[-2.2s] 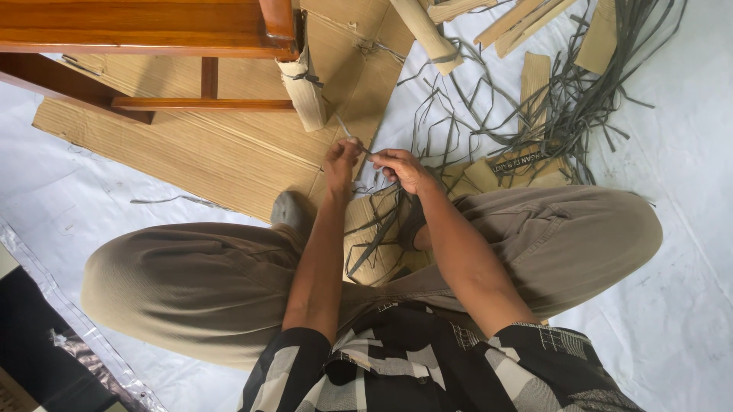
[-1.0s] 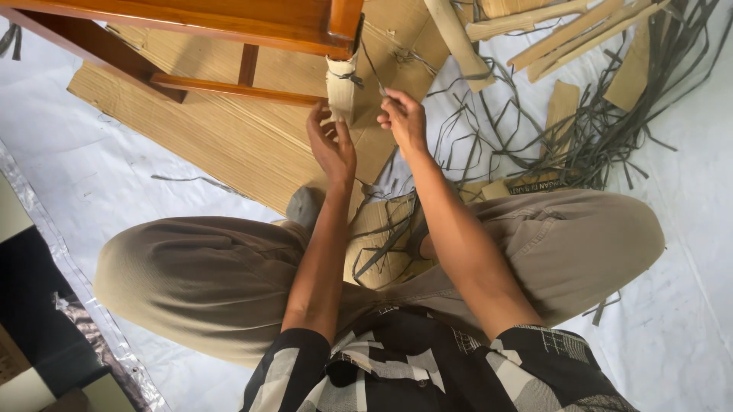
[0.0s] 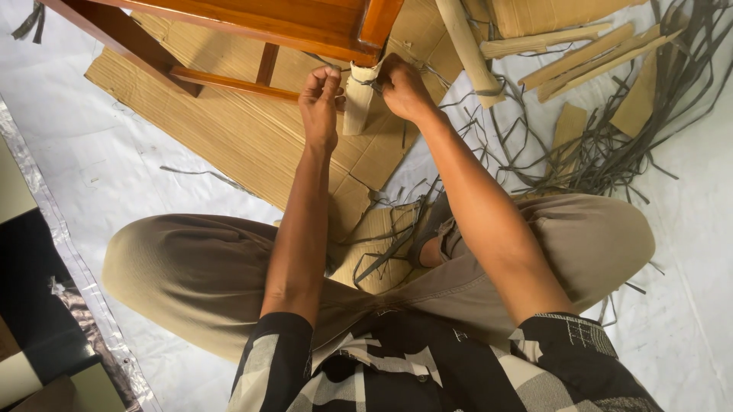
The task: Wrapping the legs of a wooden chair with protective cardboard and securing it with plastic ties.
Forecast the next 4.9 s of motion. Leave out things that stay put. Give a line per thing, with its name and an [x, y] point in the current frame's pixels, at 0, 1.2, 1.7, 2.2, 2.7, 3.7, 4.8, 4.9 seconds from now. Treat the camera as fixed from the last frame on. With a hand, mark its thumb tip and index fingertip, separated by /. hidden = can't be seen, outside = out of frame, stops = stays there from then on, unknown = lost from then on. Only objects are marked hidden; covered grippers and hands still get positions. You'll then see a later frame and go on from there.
dark plastic tie strip: [341, 71] [345, 111] [357, 109] [356, 109] [357, 109] [357, 105] [352, 107] [350, 107]
left hand: [336, 72]/[338, 75] [349, 114]/[347, 117] [361, 114]/[361, 115] [362, 113]/[359, 113] [369, 116]/[366, 117] [368, 138]/[365, 126] [360, 133]/[360, 128] [358, 128]/[357, 126]
right hand: [379, 76]/[376, 75] [374, 111]/[372, 104] [372, 112]/[372, 111] [372, 115]/[371, 113] [369, 131]/[366, 131] [364, 112]/[362, 111] [367, 117]/[355, 111] [366, 117]/[355, 113]

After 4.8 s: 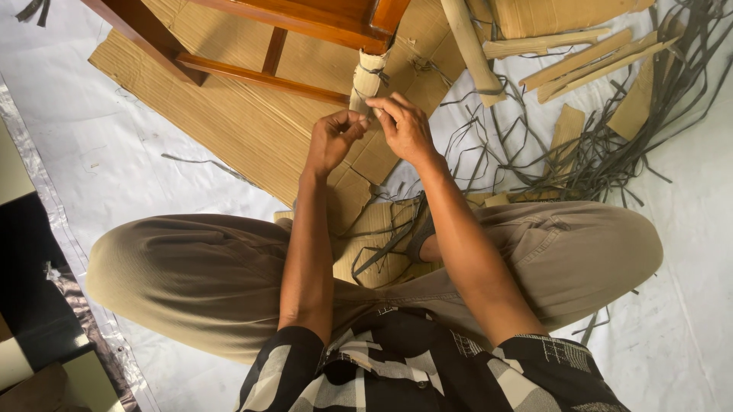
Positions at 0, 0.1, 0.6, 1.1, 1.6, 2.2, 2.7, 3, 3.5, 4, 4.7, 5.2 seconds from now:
left hand: [368, 126]/[368, 121] [367, 121]/[366, 118] [357, 97]/[361, 98] [366, 103]/[367, 102] [370, 115]/[363, 116] [364, 114]/[362, 128] [359, 119]/[354, 129] [362, 124]/[359, 131] [374, 126]/[370, 138] [382, 115]/[377, 127] [368, 100]/[368, 106] [368, 103]/[369, 110]
right hand: [377, 109]/[366, 103] [376, 110]/[366, 105] [375, 106]/[370, 107] [375, 107]/[373, 104] [376, 114]/[369, 108] [385, 101]/[387, 98] [397, 90]/[398, 89] [398, 91]/[398, 88] [380, 108]/[378, 100] [371, 111]/[367, 103] [372, 111]/[368, 111] [372, 108]/[370, 102]

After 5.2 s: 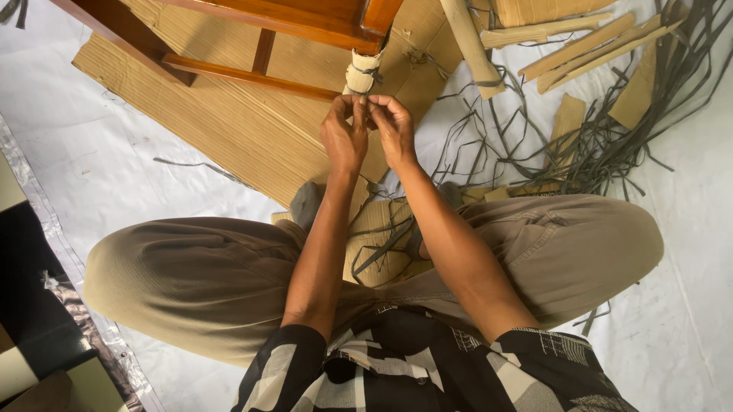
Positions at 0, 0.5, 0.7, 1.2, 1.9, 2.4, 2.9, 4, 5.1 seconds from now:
dark plastic tie strip: hidden hidden hidden hidden hidden hidden hidden [457, 178] [392, 160]
left hand: [362, 99]/[363, 107] [362, 103]/[359, 100] [363, 102]/[361, 101] [357, 90]/[355, 93] [363, 91]/[359, 90] [365, 99]/[360, 87] [380, 135]/[381, 132] [404, 180]/[402, 177] [393, 152]/[393, 159]
right hand: [367, 104]/[365, 98] [365, 109]/[362, 99] [364, 111]/[362, 99] [369, 105]/[368, 106] [366, 107]/[367, 111] [380, 132]/[380, 124] [432, 167]/[436, 163] [468, 188]/[469, 184] [422, 179]/[420, 174]

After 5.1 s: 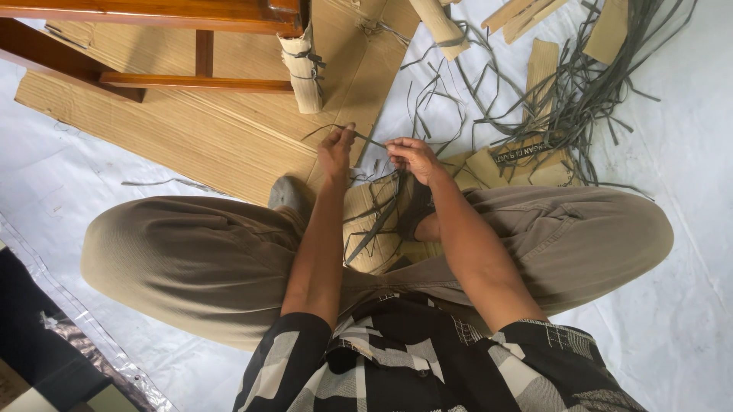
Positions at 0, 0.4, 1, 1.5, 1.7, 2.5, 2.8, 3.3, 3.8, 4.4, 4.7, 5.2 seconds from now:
dark plastic tie strip: [354, 134] [355, 135] [338, 47] [287, 49] [283, 65] [304, 104] [305, 104] [302, 101] [300, 98] stops
left hand: [353, 126]/[355, 133] [344, 123]/[345, 130] [270, 65]/[260, 47] [275, 56]/[275, 47] [271, 78]/[271, 77] [302, 106]/[302, 107] [304, 109]/[303, 109] [310, 108]/[308, 109] [313, 120]/[310, 114] [301, 102]/[303, 106] [288, 96]/[302, 97] [287, 95]/[304, 96]
right hand: [387, 148]/[386, 143] [366, 137]/[369, 141] [340, 45]/[339, 49] [316, 36]/[312, 35] [335, 66]/[332, 68] [312, 113]/[311, 113] [312, 119]/[309, 120] [314, 121]/[310, 119] [300, 104]/[302, 101] [304, 104]/[299, 102] [304, 102]/[304, 100] [306, 102]/[304, 98]

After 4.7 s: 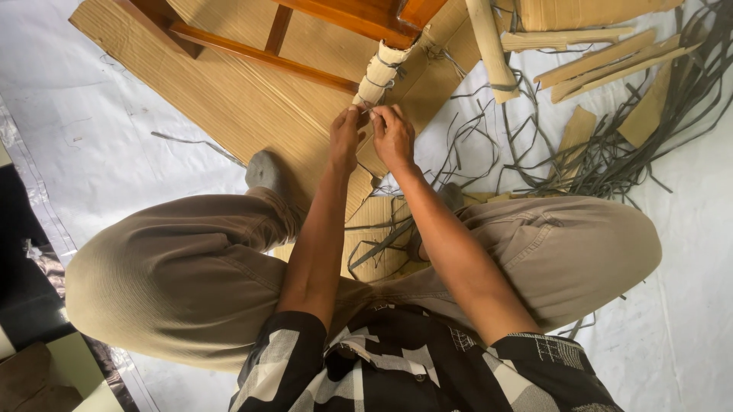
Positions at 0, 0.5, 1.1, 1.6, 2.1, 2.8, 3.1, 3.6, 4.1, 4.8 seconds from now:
left hand: [355, 105]/[364, 108] [353, 103]/[367, 107] [368, 123]/[363, 118] [361, 114]/[358, 111] [355, 105]/[353, 105] [365, 123]/[369, 119] [372, 124]/[375, 120] [370, 112]/[367, 115] [347, 95]/[370, 107] [367, 107]/[369, 114]
right hand: [372, 115]/[372, 113] [372, 115]/[371, 110] [374, 121]/[370, 115] [388, 106]/[393, 106] [392, 104]/[395, 105] [380, 115]/[381, 108] [377, 114]/[376, 103] [375, 115]/[371, 108] [376, 110]/[375, 106] [377, 112]/[377, 108]

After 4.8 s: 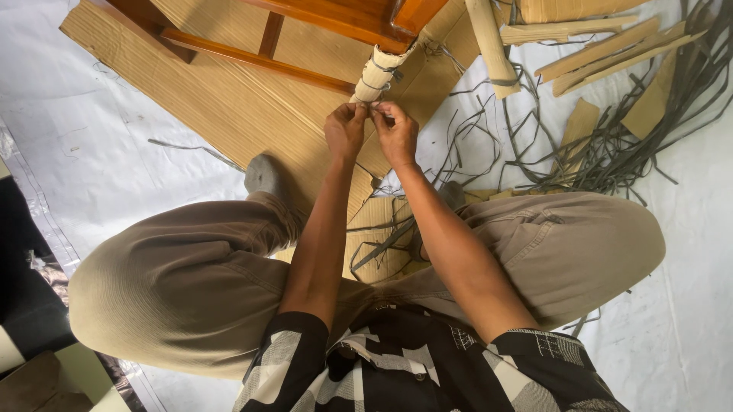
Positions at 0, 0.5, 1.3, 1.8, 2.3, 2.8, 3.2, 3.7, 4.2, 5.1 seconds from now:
dark plastic tie strip: hidden hidden hidden hidden hidden hidden hidden [460, 148] [477, 149] [422, 133]
left hand: [363, 107]/[365, 114] [363, 108]/[366, 114] [366, 113]/[366, 109] [363, 104]/[362, 106] [363, 103]/[364, 107] [364, 106]/[364, 105] [366, 119]/[367, 114] [394, 162]/[394, 160] [403, 164]/[403, 163] [419, 154]/[414, 154]
right hand: [373, 112]/[373, 108] [375, 112]/[370, 107] [370, 114]/[367, 107] [372, 114]/[372, 110] [371, 116]/[371, 117] [370, 133]/[370, 132] [384, 154]/[383, 149] [453, 162]/[450, 159] [460, 163]/[461, 167] [419, 160]/[418, 160]

